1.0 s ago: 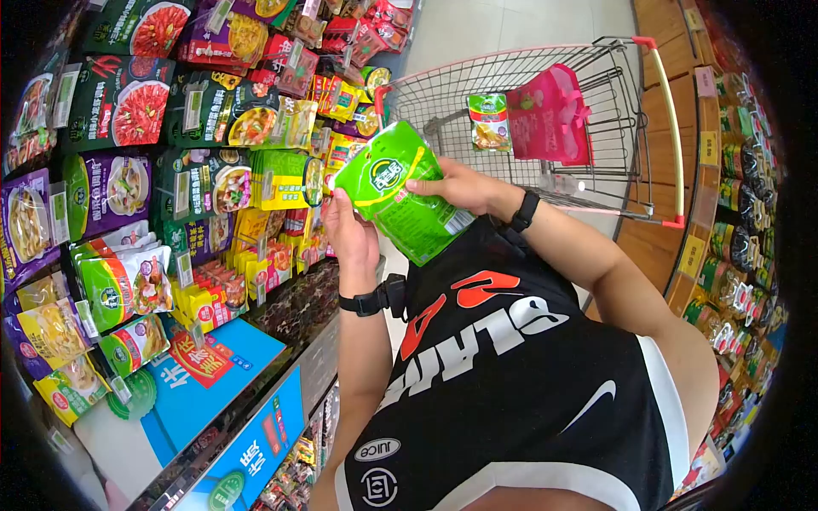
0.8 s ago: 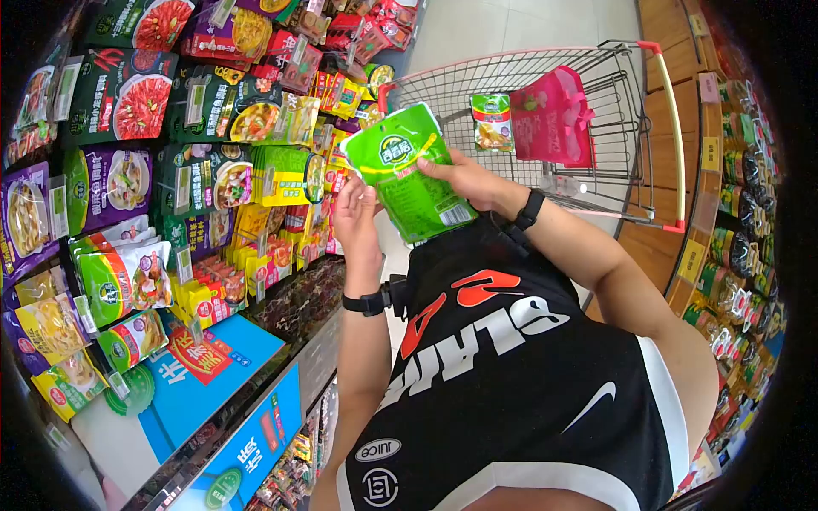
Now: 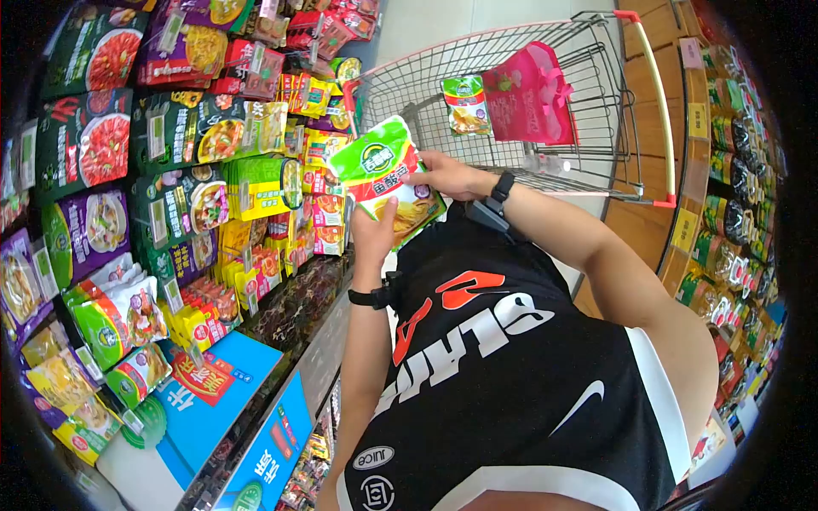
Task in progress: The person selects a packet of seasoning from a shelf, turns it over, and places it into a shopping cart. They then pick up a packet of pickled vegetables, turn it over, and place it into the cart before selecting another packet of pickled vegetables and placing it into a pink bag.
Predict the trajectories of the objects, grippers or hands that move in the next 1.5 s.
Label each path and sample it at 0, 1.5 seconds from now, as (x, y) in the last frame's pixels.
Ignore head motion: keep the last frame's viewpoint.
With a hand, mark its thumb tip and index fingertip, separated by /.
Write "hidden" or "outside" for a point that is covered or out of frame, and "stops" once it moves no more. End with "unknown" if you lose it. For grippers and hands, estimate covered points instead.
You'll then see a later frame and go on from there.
green seasoning packet: (386, 180) (467, 104)
left hand: (395, 203)/(379, 189) (422, 263)/(420, 259)
right hand: (404, 179)/(396, 173) (460, 114)/(464, 99)

